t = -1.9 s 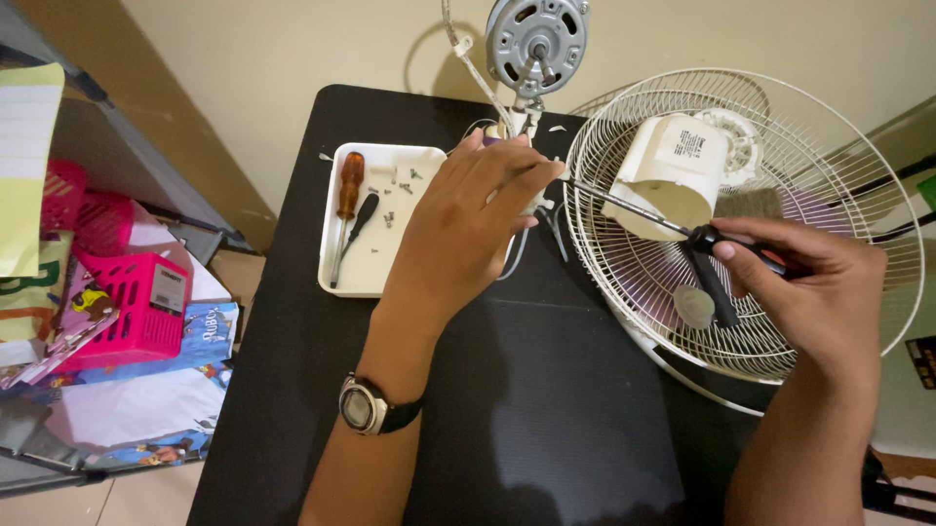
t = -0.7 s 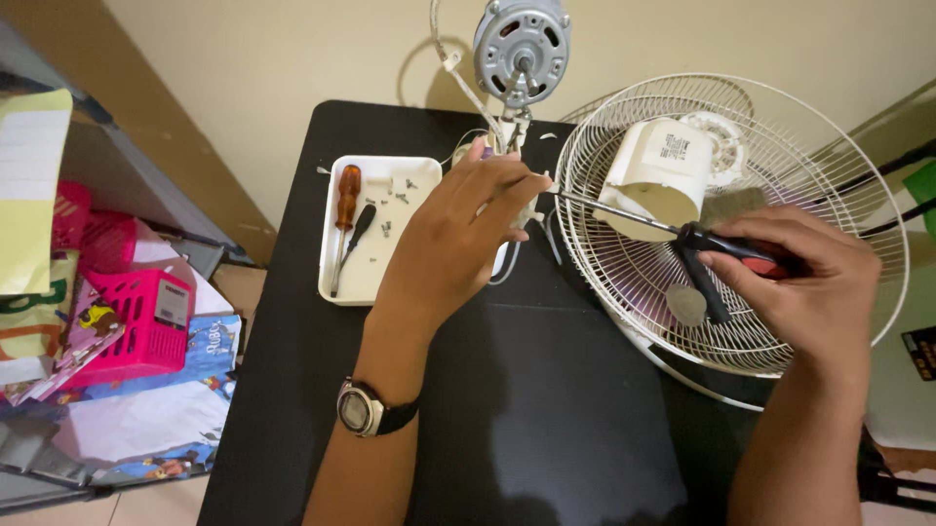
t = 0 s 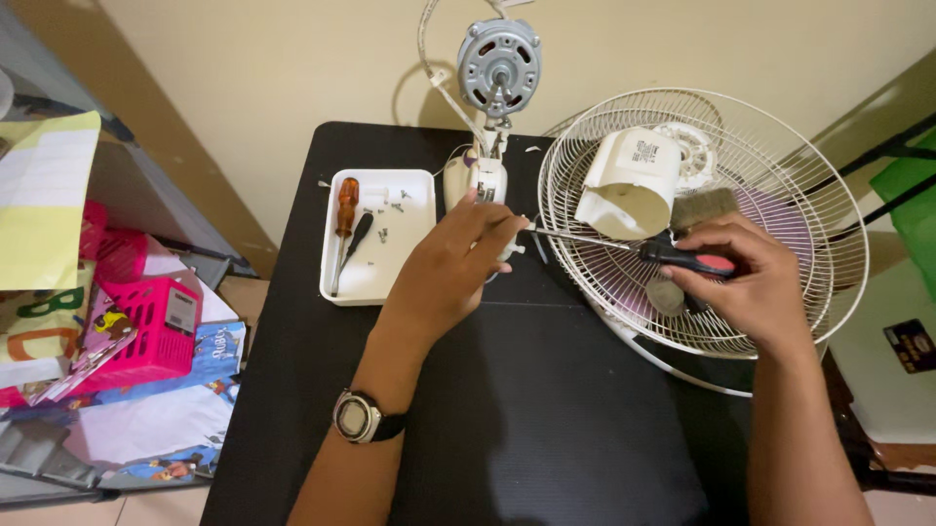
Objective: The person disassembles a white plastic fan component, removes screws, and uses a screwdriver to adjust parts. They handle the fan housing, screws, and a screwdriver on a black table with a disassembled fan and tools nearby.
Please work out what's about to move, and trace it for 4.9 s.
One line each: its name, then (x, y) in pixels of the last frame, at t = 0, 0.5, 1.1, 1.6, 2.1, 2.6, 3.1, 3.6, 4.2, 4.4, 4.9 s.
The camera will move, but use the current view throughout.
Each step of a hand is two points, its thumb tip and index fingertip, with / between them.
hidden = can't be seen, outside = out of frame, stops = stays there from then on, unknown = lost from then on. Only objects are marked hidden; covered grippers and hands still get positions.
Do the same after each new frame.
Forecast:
white plastic fan gearbox: (505, 245) (507, 254) (511, 254) (518, 255) (519, 258) stops
left hand: (507, 261)/(518, 220) (511, 267)/(524, 229) (519, 267)/(527, 227) (520, 268)/(531, 232) (525, 272)/(534, 235) (521, 275)/(532, 237) (522, 277)/(530, 240) (519, 278)/(528, 239) stops
right hand: (668, 274)/(682, 245) (666, 272)/(689, 234) (661, 265)/(687, 231) (657, 270)/(689, 229) (661, 267)/(693, 231) (663, 260)/(687, 237) (662, 265)/(686, 234) (658, 267)/(691, 240) (654, 273)/(683, 243) (661, 263)/(679, 241) (666, 255)/(682, 233)

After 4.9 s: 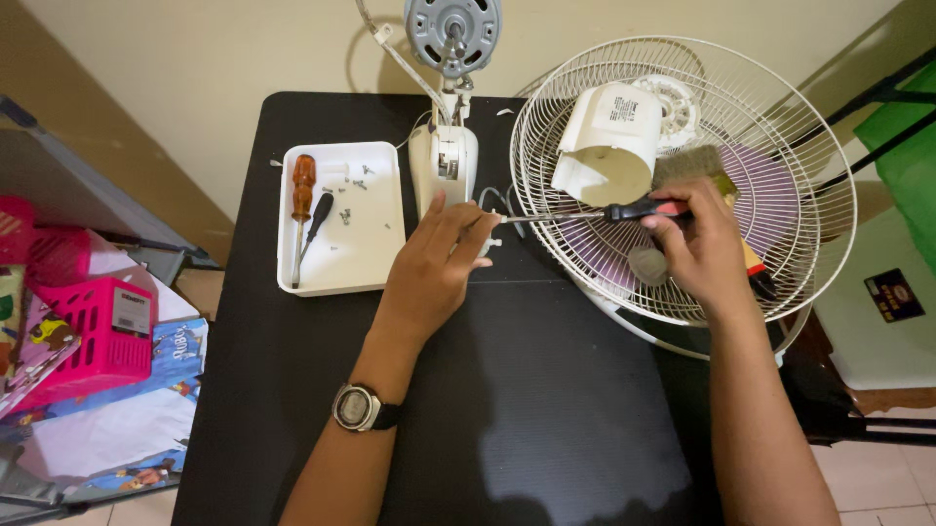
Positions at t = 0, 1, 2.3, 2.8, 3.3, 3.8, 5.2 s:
right hand: (645, 220)/(661, 197) (638, 225)/(656, 201) (632, 238)/(663, 202) (626, 244)/(668, 200) (621, 245)/(660, 199) (626, 237)/(643, 206) (631, 241)/(645, 215)

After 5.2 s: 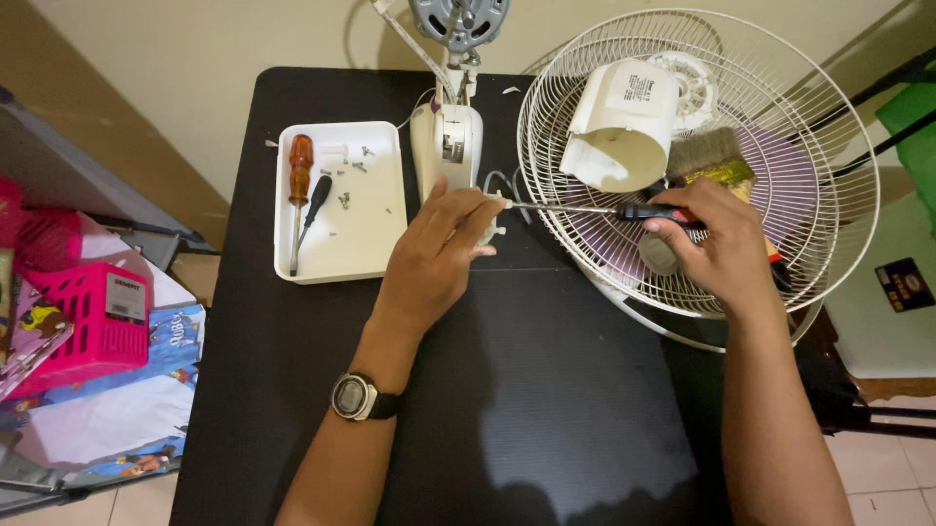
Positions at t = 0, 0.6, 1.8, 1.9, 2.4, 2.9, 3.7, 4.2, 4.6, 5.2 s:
black and red screwdriver: (617, 212) (621, 209) (617, 206) (617, 206) (616, 211) (621, 216) (630, 218) (628, 219) (629, 218) (580, 211)
white plastic fan gearbox: (487, 226) (489, 232) (490, 229) (489, 229) (487, 229) (490, 238) (496, 239) (495, 241) (495, 240) (369, 215)
left hand: (491, 240)/(499, 196) (499, 250)/(504, 203) (494, 243)/(504, 199) (494, 246)/(502, 202) (492, 246)/(501, 202) (499, 258)/(506, 210) (502, 257)/(513, 213) (506, 259)/(514, 215) (506, 259)/(514, 212) (383, 234)/(374, 187)
right hand: (643, 227)/(658, 199) (645, 231)/(662, 197) (631, 222)/(642, 191) (632, 220)/(642, 192) (625, 222)/(637, 198) (645, 221)/(643, 208) (657, 221)/(654, 208) (651, 228)/(654, 207) (649, 230)/(655, 203) (596, 234)/(605, 192)

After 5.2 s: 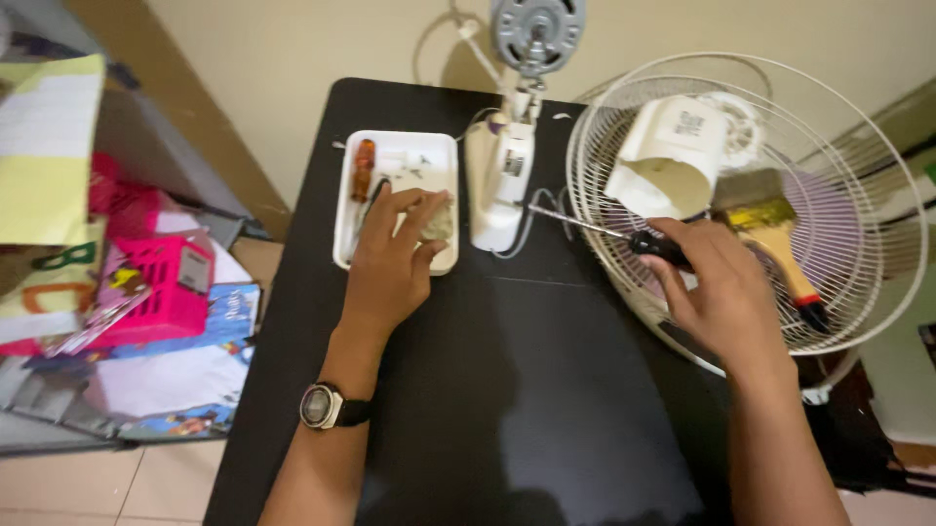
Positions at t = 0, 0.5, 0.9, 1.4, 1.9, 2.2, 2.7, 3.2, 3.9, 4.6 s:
black and red screwdriver: (629, 238) (448, 227) (417, 196) (408, 205) stops
white plastic fan gearbox: (434, 221) (352, 214) (350, 219) (350, 220) (329, 213) (329, 214) (350, 218) (436, 210) (499, 181) (495, 176)
small metal screw: hidden hidden hidden hidden hidden hidden (367, 222) (468, 209) (523, 192) (522, 188)
left hand: (444, 240)/(444, 195) (364, 228)/(335, 189) (368, 236)/(341, 199) (367, 239)/(344, 202) (348, 231)/(315, 195) (349, 232)/(313, 195) (370, 235)/(334, 201) (463, 228)/(416, 207) (499, 198)/(484, 146) (507, 220)/(481, 133)
right hand: (645, 261)/(658, 222) (468, 272)/(451, 234) (431, 234)/(413, 200) (418, 241)/(408, 204) (388, 240)/(375, 223) (382, 233)/(375, 227) (389, 230)/(388, 219) (486, 212)/(488, 200) (536, 202)/(535, 188) (536, 203)/(536, 189)

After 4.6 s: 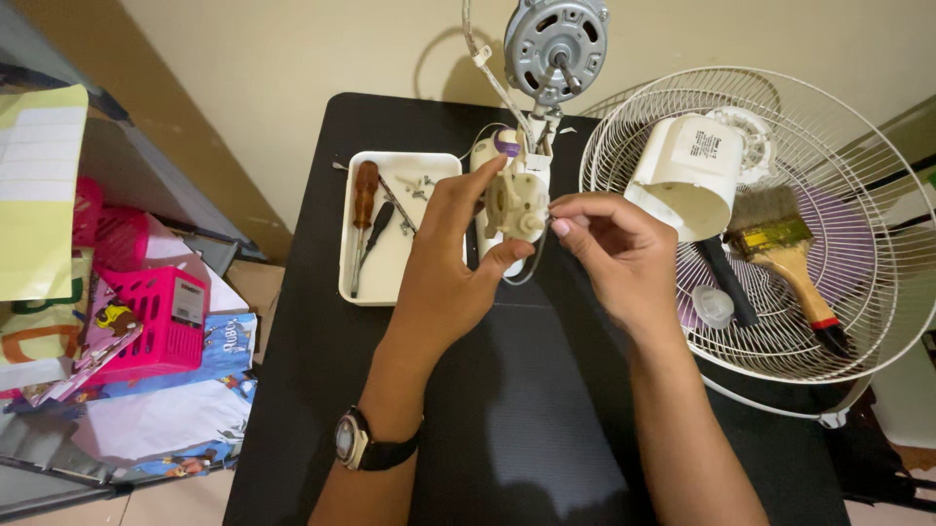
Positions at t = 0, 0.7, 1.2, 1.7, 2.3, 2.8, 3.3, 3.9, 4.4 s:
white plastic fan gearbox: (518, 203) (520, 209) (526, 215) stops
left hand: (531, 249)/(502, 157) (543, 255)/(508, 161) (547, 263)/(520, 173) (544, 262)/(521, 181) (546, 268)/(532, 188) (546, 267)/(529, 187) (544, 263)/(516, 183) stops

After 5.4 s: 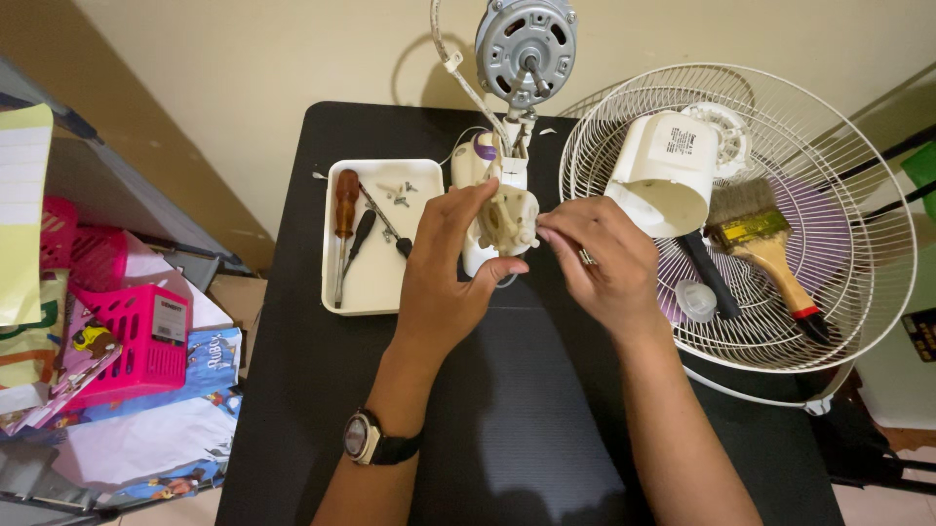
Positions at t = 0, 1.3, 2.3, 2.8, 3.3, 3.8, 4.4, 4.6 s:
black and red screwdriver: (396, 237) (396, 237) (396, 237) (396, 237) (396, 237) (396, 237) (371, 233) (374, 232)
white plastic fan gearbox: (507, 221) (510, 221) (507, 219) (509, 221) (448, 217) (346, 240) (350, 249) (355, 251)
left hand: (529, 266)/(491, 183) (528, 268)/(495, 187) (528, 265)/(488, 181) (533, 268)/(490, 182) (470, 259)/(423, 186) (376, 265)/(319, 217) (381, 269)/(327, 230) (386, 273)/(329, 232)
right hand: (541, 230)/(548, 218) (540, 232)/(548, 219) (548, 232)/(548, 216) (542, 232)/(547, 219) (520, 226)/(530, 210) (402, 268)/(397, 241) (393, 257)/(395, 235) (396, 256)/(397, 234)

